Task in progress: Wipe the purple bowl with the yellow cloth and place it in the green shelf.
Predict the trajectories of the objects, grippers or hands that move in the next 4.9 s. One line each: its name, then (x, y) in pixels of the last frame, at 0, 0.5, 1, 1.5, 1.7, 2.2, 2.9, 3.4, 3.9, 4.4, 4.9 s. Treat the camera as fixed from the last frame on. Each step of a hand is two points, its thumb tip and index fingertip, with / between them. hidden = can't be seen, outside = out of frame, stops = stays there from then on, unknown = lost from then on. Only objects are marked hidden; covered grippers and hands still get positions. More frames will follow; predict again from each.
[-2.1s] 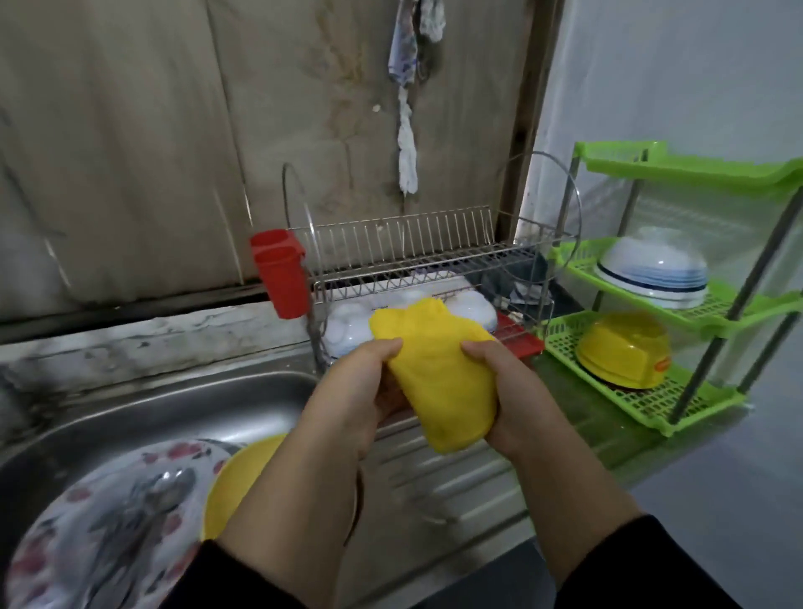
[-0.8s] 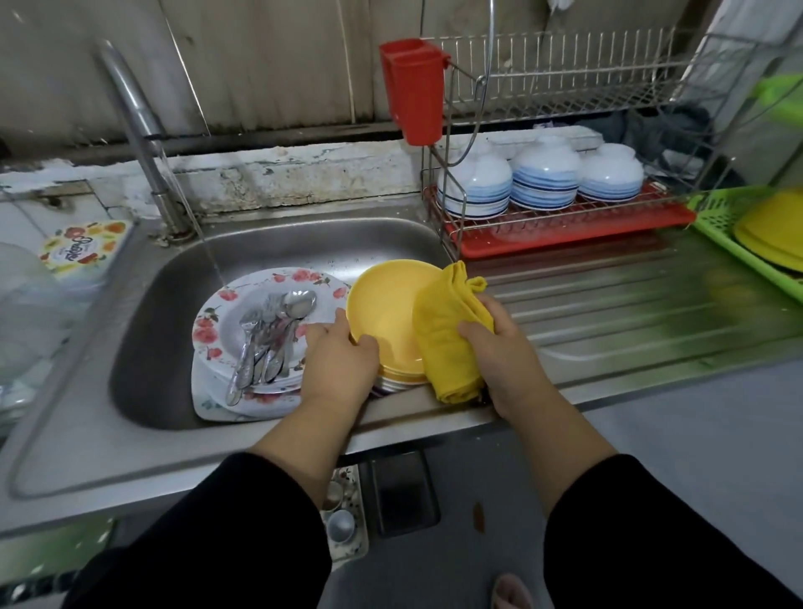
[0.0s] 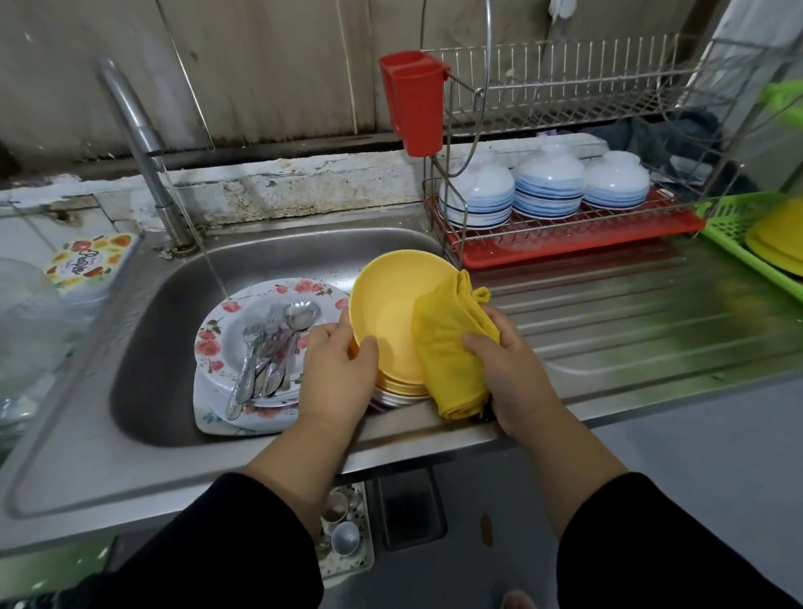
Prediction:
yellow cloth: (453, 344) (455, 337) (377, 253) (350, 262) (331, 251) (342, 213) (338, 155) (335, 160) (336, 159) (312, 154) (279, 163)
yellow bowl: (401, 316) (404, 296) (428, 240) (354, 209) (370, 186) (313, 135) (309, 51) (295, 68) outside (260, 45) (232, 49)
left hand: (368, 332)/(359, 309) (395, 273)/(362, 266) (354, 175)/(376, 204) (281, 91)/(320, 143) (271, 70)/(321, 138) (197, 22)/(276, 86) outside/(282, 26) (223, 25)/(245, 48) (278, 8)/(255, 50) (202, 1)/(251, 45) (167, 24)/(238, 67)
right hand: (461, 328)/(464, 302) (469, 319)/(471, 293) (354, 264)/(345, 241) (359, 251)/(351, 248) (286, 214)/(263, 205) (371, 223)/(316, 205) (386, 208)/(338, 202) (400, 195)/(339, 187) (322, 180)/(316, 195) (391, 199)/(316, 186) (345, 214)/(258, 193)

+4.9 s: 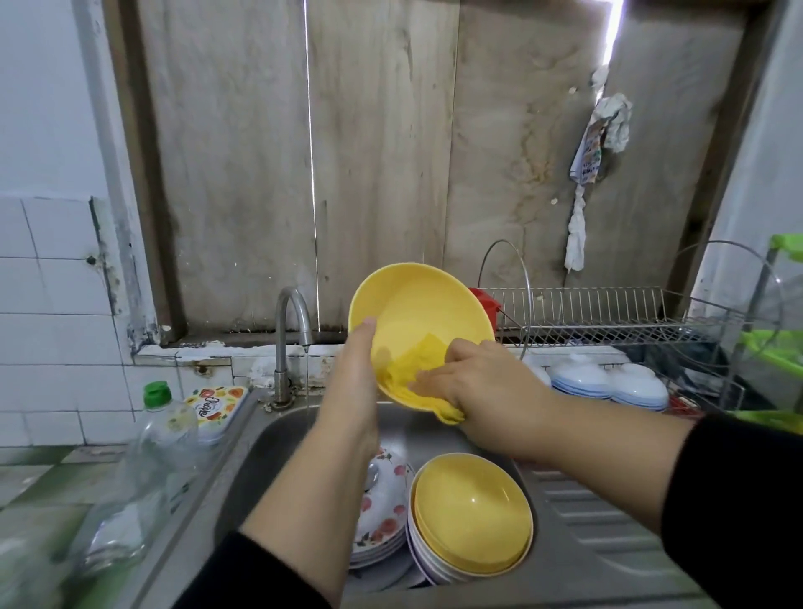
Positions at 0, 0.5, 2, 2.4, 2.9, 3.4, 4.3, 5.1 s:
yellow cloth: (413, 374) (416, 404) (487, 392) (492, 395) (459, 353) (490, 378) (507, 374) (470, 397)
yellow bowl: (419, 334) (419, 344) (422, 402) (421, 404) (455, 400) (442, 383) (452, 349) (452, 342)
left hand: (382, 314)/(405, 329) (378, 332)/(382, 351) (379, 366)/(383, 370) (387, 362)/(376, 366) (409, 345)/(428, 374) (381, 326)/(401, 359) (386, 297)/(409, 324) (473, 365)/(477, 396)
right hand: (447, 407)/(398, 390) (397, 419)/(400, 423) (479, 384)/(475, 379) (481, 372)/(472, 367) (437, 324)/(431, 332) (453, 329)/(443, 354) (495, 312)/(457, 336) (453, 367)/(431, 388)

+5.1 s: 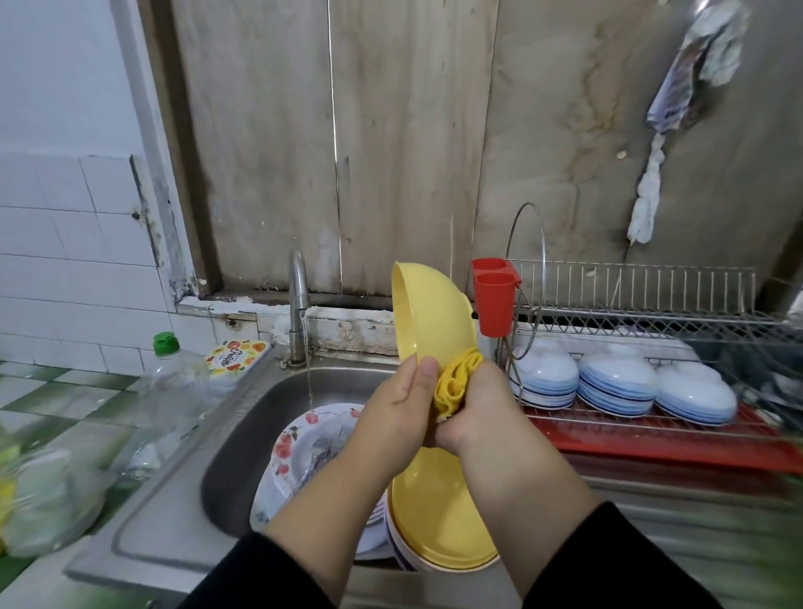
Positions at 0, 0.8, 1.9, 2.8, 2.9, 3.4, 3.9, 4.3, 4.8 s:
yellow cloth: (455, 382) (359, 379) (527, 398) outside outside outside outside outside (684, 370)
yellow bowl: (432, 320) (373, 380) (613, 393) outside outside outside outside outside outside
left hand: (432, 351)/(443, 385) (333, 336)/(382, 348) (504, 366)/(528, 380) outside outside outside outside outside (638, 322)/(695, 349)
right hand: (438, 347)/(416, 367) (323, 422)/(356, 327) (609, 494)/(627, 340) outside outside outside outside outside outside/(732, 414)

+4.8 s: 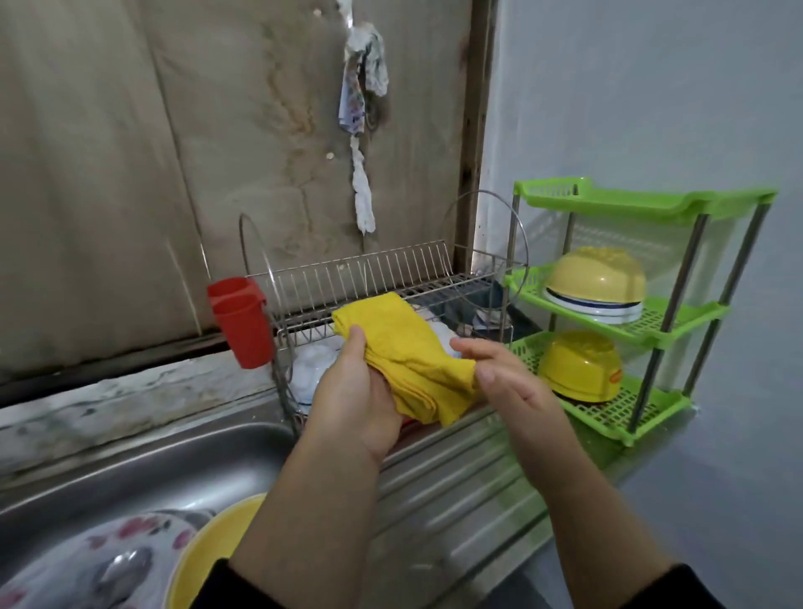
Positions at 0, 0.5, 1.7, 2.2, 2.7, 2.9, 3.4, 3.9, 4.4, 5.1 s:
yellow cloth: (406, 357) (233, 494) (251, 474) (259, 489) (252, 515) (248, 523) (246, 511) (229, 517) (266, 517) (295, 575)
yellow bowl: (220, 550) (220, 550) (220, 550) (220, 550) (220, 550) (220, 550) (220, 550) (220, 550) (220, 550) (226, 599)
left hand: (364, 323)/(413, 330) (187, 435)/(258, 411) (117, 453)/(124, 436) (139, 504)/(138, 456) (143, 540)/(186, 496) (139, 550)/(173, 490) (229, 510)/(240, 429) (192, 484)/(232, 438) (172, 481)/(205, 476) outside/(152, 570)
right hand: (478, 363)/(442, 385) (276, 515)/(255, 511) (328, 377)/(302, 384) (308, 437)/(280, 434) (342, 500)/(279, 463) (348, 503)/(274, 458) (268, 526)/(198, 453) (212, 475)/(180, 483) (279, 503)/(247, 484) (305, 554)/(293, 558)

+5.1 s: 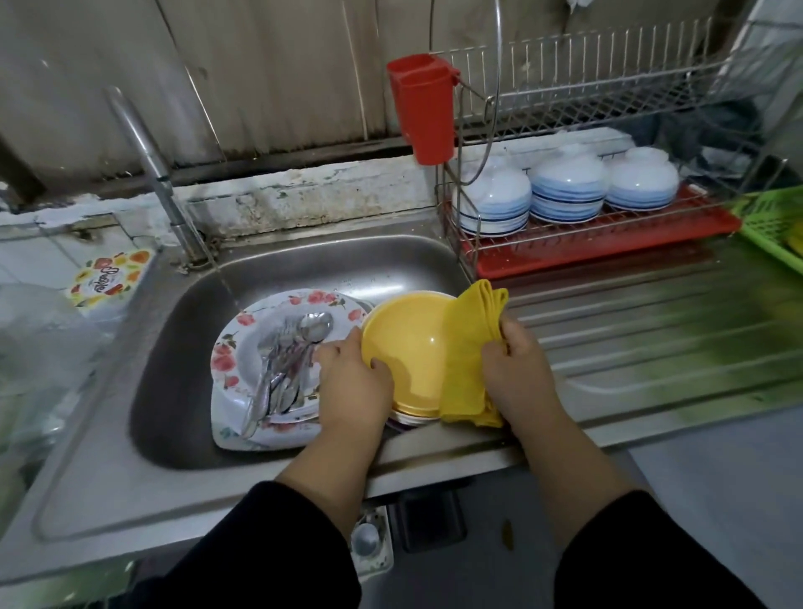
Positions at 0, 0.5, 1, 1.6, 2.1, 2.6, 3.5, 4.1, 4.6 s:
yellow cloth: (473, 352) (469, 355) (469, 347) (465, 354) (465, 356) (471, 348) (408, 273) (429, 203) (418, 226)
yellow bowl: (414, 350) (411, 352) (408, 334) (413, 344) (416, 344) (423, 328) (463, 213) (461, 151) (446, 141)
left hand: (371, 354)/(352, 317) (360, 351)/(355, 317) (359, 338)/(348, 308) (361, 345)/(359, 328) (363, 347)/(365, 325) (389, 306)/(380, 272) (412, 117)/(381, 155) (366, 49)/(381, 104) (314, 32)/(345, 104)
right hand: (486, 338)/(472, 338) (485, 343)/(471, 329) (486, 338)/(467, 309) (480, 343)/(461, 319) (481, 350)/(464, 333) (486, 337)/(474, 300) (390, 286)/(368, 223) (428, 188)/(411, 180) (370, 204)/(334, 186)

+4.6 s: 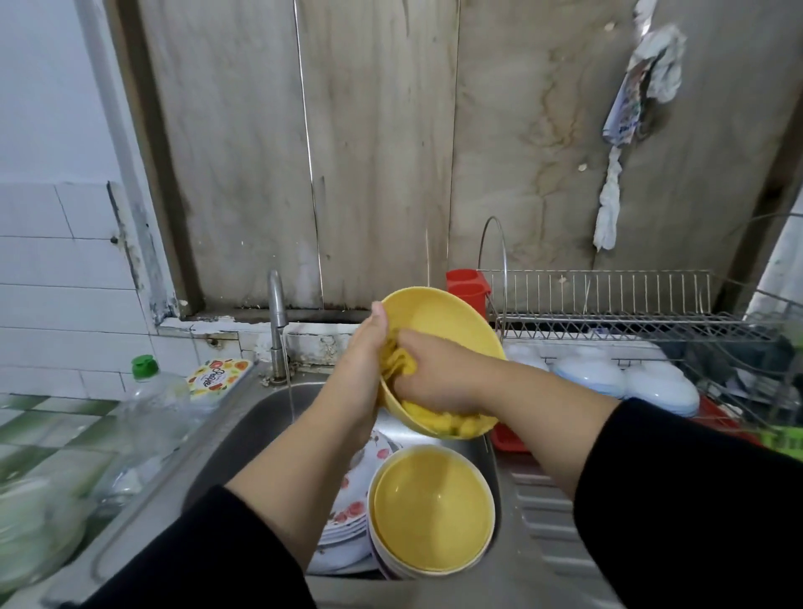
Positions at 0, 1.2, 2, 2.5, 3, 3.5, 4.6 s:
yellow cloth: (424, 399) (441, 353) (419, 356) (425, 335) (425, 339) (415, 339) (440, 406)
yellow bowl: (439, 358) (425, 314) (420, 304) (422, 267) (409, 291) (417, 285) (375, 390)
left hand: (381, 291)/(398, 314) (390, 274)/(404, 282) (377, 250)/(391, 265) (413, 265)/(391, 267) (374, 255)/(389, 276) (380, 254)/(394, 280) (309, 375)/(341, 375)
right hand: (394, 380)/(377, 362) (495, 383)/(438, 357) (437, 367)/(396, 335) (413, 350)/(389, 308) (452, 347)/(405, 319) (425, 363)/(390, 328) (441, 356)/(415, 363)

